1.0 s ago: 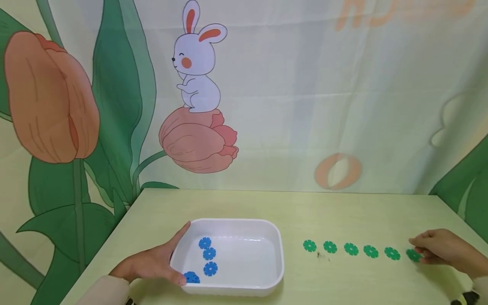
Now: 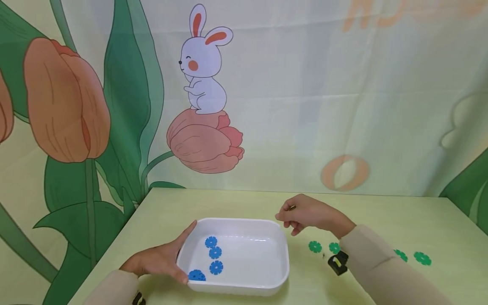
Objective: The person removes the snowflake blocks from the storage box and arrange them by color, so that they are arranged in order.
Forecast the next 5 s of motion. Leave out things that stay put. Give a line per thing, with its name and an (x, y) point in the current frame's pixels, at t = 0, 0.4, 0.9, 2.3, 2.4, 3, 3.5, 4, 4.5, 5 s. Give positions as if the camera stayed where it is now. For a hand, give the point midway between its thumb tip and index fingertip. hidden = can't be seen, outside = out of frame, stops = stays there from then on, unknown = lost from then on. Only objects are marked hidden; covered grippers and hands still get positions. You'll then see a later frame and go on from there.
blue snowflake block: (217, 267) (217, 267) (217, 267) (217, 267) (217, 267) (217, 267) (223, 263) (229, 247) (246, 240) (270, 238)
blue snowflake block: (197, 275) (197, 275) (197, 275) (198, 267) (205, 261) stops
right hand: (276, 215) (241, 225) (220, 238) (214, 255) (215, 254) (222, 253) (227, 253) (233, 238) (251, 231) (273, 229)

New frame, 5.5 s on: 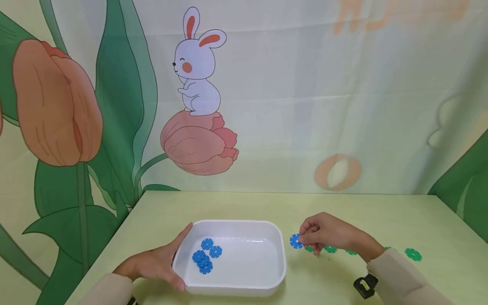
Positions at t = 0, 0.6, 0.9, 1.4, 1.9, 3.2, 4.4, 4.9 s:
blue snowflake block: (297, 241) (315, 256) (316, 264) (314, 268) (314, 268) hidden (313, 268) (313, 268)
right hand: (296, 233) (311, 247) (312, 254) (312, 259) (313, 260) (244, 230) (208, 244) (201, 250)

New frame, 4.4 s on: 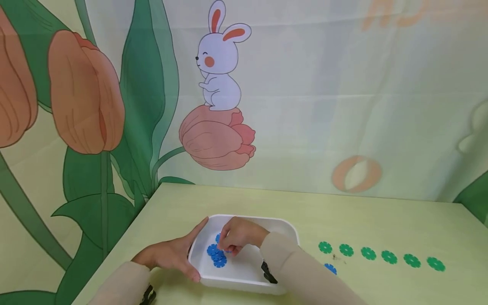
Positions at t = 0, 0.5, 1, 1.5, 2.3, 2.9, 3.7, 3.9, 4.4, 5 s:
blue snowflake block: (213, 250) (213, 250) (213, 250) (224, 241) (255, 237) (279, 231) (329, 242) (340, 251) (353, 270) (354, 276)
right hand: (222, 240) (215, 245) (216, 244) (227, 236) (252, 231) (277, 224) (322, 234) (332, 243) (345, 260) (345, 267)

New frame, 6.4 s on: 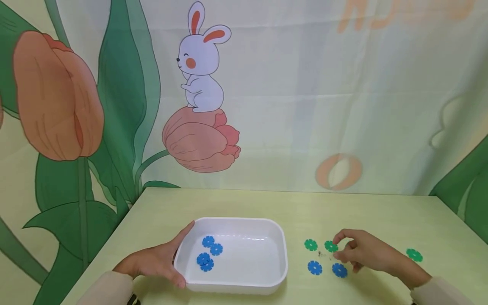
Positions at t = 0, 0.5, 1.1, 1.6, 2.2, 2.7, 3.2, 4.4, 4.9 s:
blue snowflake block: (204, 259) (204, 259) (204, 259) (204, 259) (204, 259) (203, 258) (206, 254) (245, 235) (261, 234)
right hand: (325, 243) (275, 228) (221, 233) (213, 236) (207, 246) (206, 250) (210, 244) (247, 227) (263, 226)

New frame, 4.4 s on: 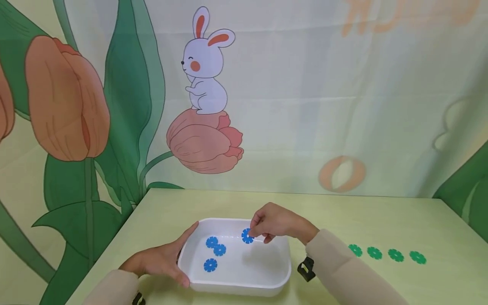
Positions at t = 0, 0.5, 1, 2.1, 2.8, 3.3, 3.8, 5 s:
blue snowflake block: (248, 236) (264, 235) (283, 233) (336, 247) (358, 262) (365, 273) (363, 272) (361, 272)
right hand: (250, 228) (266, 227) (284, 227) (331, 238) (352, 251) (358, 261) (357, 261) (289, 229)

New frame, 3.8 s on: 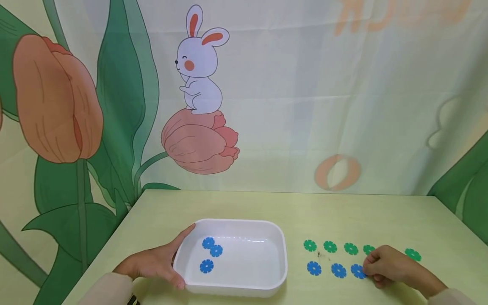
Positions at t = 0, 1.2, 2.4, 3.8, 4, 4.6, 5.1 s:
blue snowflake block: (207, 266) (207, 266) (207, 266) (208, 266) (209, 263) (223, 242) (240, 239)
right hand: (353, 260) (285, 229) (219, 237) (212, 254) (214, 252) (225, 236) (242, 233)

